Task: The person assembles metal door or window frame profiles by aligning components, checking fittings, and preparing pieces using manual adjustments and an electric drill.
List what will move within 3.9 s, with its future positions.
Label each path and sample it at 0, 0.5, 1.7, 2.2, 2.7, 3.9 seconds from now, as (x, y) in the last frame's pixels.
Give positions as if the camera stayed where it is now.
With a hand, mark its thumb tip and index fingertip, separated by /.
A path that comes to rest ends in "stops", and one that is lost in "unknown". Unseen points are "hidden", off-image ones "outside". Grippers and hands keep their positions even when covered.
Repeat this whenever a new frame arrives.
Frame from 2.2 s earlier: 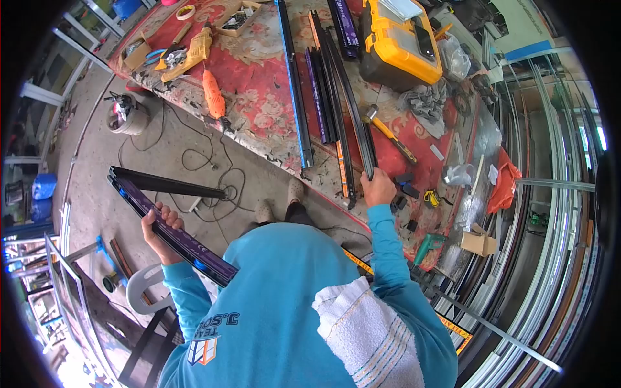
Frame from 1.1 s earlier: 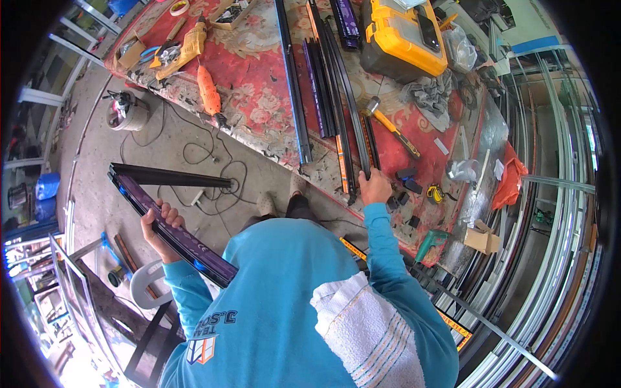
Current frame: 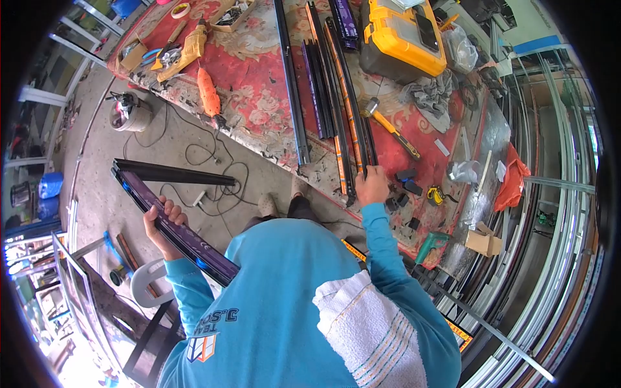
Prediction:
black profile with orange film: (332, 100) (331, 94) (338, 92) (334, 91) (336, 92) (347, 75)
black profile with orange film: (349, 100) (351, 121) stops
right hand: (360, 173)/(369, 171) (340, 185)/(352, 183) (349, 184)/(363, 170) (346, 184)/(363, 171) (345, 183)/(358, 174) (376, 163)/(392, 154)

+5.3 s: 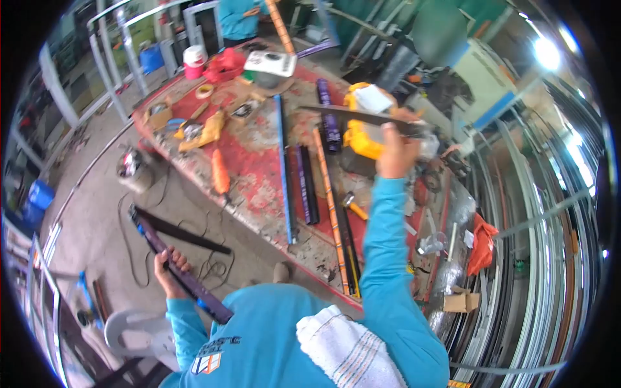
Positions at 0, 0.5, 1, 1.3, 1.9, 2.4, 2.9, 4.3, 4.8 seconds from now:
L-shaped frame section with purple and blue film: (175, 269) (183, 260) (206, 240) (218, 235) (242, 256) (244, 252) (244, 256) (246, 257) (251, 254)
black profile with orange film: (361, 116) (397, 181) (285, 239) (265, 256) (270, 269) (260, 271) (262, 273) (269, 265) (272, 264)
left hand: (163, 250)/(168, 253) (174, 241)/(179, 239) (199, 219)/(207, 219) (215, 217)/(218, 220) (248, 255)/(246, 251) (249, 255)/(263, 264) (252, 261)/(266, 266) (245, 253)/(259, 259) (252, 250)/(265, 256)

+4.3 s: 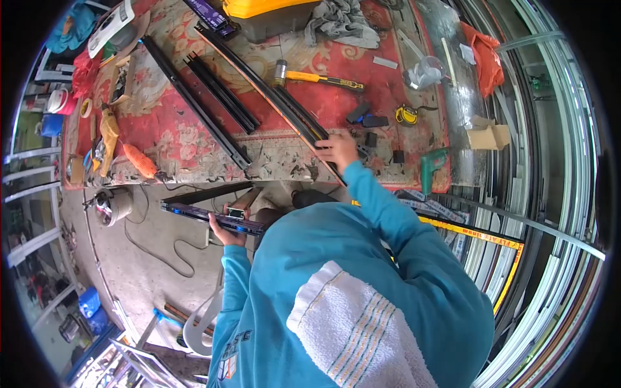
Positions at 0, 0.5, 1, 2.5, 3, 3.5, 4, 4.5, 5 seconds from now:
black profile with orange film: (241, 206) (241, 204) (242, 207) (245, 210) (248, 208) (242, 209) (236, 214) (237, 216) (240, 220)
small black plastic end cap: (371, 140) (371, 140) (346, 140) (373, 142) (364, 150) stops
small black plastic end cap: (398, 156) (398, 156) (398, 156) (398, 156) (398, 156) (376, 150) (314, 166) (242, 211) (239, 223)
right hand: (331, 134)/(329, 133) (367, 138)/(374, 135) (340, 146)/(345, 132) (371, 149)/(379, 141) (399, 160)/(406, 151) (379, 162)/(384, 145) (321, 175)/(313, 153) (251, 215)/(239, 203) (249, 222)/(236, 220)

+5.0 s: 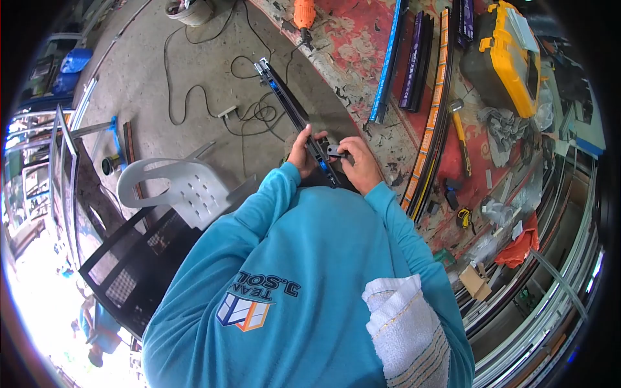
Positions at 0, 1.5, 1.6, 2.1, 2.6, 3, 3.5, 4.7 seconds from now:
L-shaped frame section with purple and blue film: (299, 122) (298, 120) (298, 119) (304, 119) (304, 122) (304, 122) (301, 123) (299, 137)
small black plastic end cap: (336, 151) (331, 141) (331, 141) (330, 146) (331, 149) (330, 150) (329, 151) (332, 167)
left hand: (306, 125)/(327, 135) (307, 121)/(327, 133) (307, 119)/(327, 131) (312, 124)/(332, 132) (315, 131)/(334, 138) (315, 133)/(332, 140) (314, 135)/(332, 141) (313, 152)/(330, 154)
right hand: (345, 161)/(341, 148) (336, 136)/(340, 138) (334, 140)/(340, 137) (328, 153)/(335, 143) (332, 158)/(338, 149) (330, 158)/(335, 149) (329, 160)/(336, 143) (330, 174)/(336, 162)

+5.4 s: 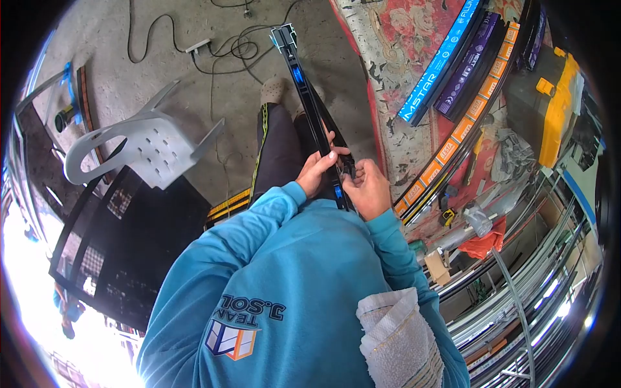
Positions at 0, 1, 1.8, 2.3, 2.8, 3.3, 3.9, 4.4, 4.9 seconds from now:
L-shaped frame section with purple and blue film: (313, 116) (303, 111) (297, 110) (281, 111) (250, 93) (249, 81) (266, 83) (273, 78) (302, 79)
black profile with orange film: (333, 133) (332, 121) (328, 127) (336, 146) (353, 168) (338, 182) (340, 157) (359, 179) (404, 245)
small black plastic end cap: (349, 168) (342, 156) (417, 153) stops
left hand: (332, 151)/(335, 134) (320, 140)/(332, 130) (316, 139)/(335, 142) (295, 138)/(312, 133) (267, 102)/(283, 96) (263, 86)/(278, 80) (286, 94)/(307, 96) (291, 81)/(297, 87) (314, 70)/(321, 80)
right hand: (346, 176)/(358, 168) (341, 165)/(356, 164) (347, 133)/(343, 143) (347, 177)/(345, 176) (370, 272)/(383, 234) (381, 318)/(392, 279) (382, 286)/(385, 256) (401, 296)/(404, 272) (419, 307)/(415, 284)

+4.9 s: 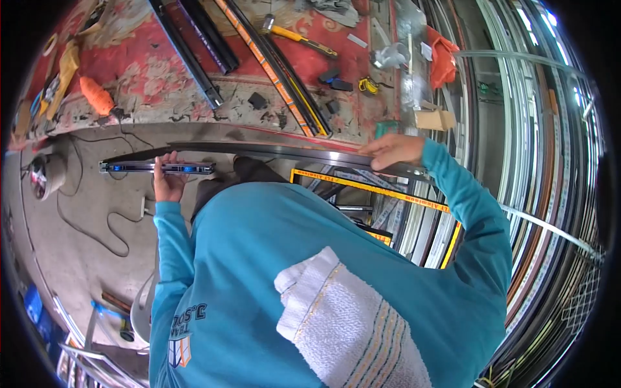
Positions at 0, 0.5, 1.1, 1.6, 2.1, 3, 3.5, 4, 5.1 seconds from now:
L-shaped frame section with purple and blue film: (158, 168) (179, 161) (206, 139) (231, 129) (241, 132) (195, 122) (202, 128) (194, 132) (164, 77)
black profile with orange film: (291, 153) (285, 164) (314, 173) (333, 161) (344, 157) (311, 157) (310, 157) (308, 156) (300, 158)
left hand: (155, 160)/(166, 156) (186, 155)/(192, 154) (225, 128)/(224, 134) (252, 120)/(247, 127) (230, 116)/(232, 125) (178, 124)/(186, 124) (185, 135)/(194, 132) (181, 131)/(191, 132) (179, 126)/(140, 111)
right hand: (374, 167)/(359, 156) (345, 173)/(335, 172) (360, 187)/(361, 198) (367, 171)/(368, 184) (364, 162)/(359, 171) (343, 165)/(339, 171) (340, 164)/(336, 171) (341, 161)/(336, 167) (343, 161)/(337, 163)

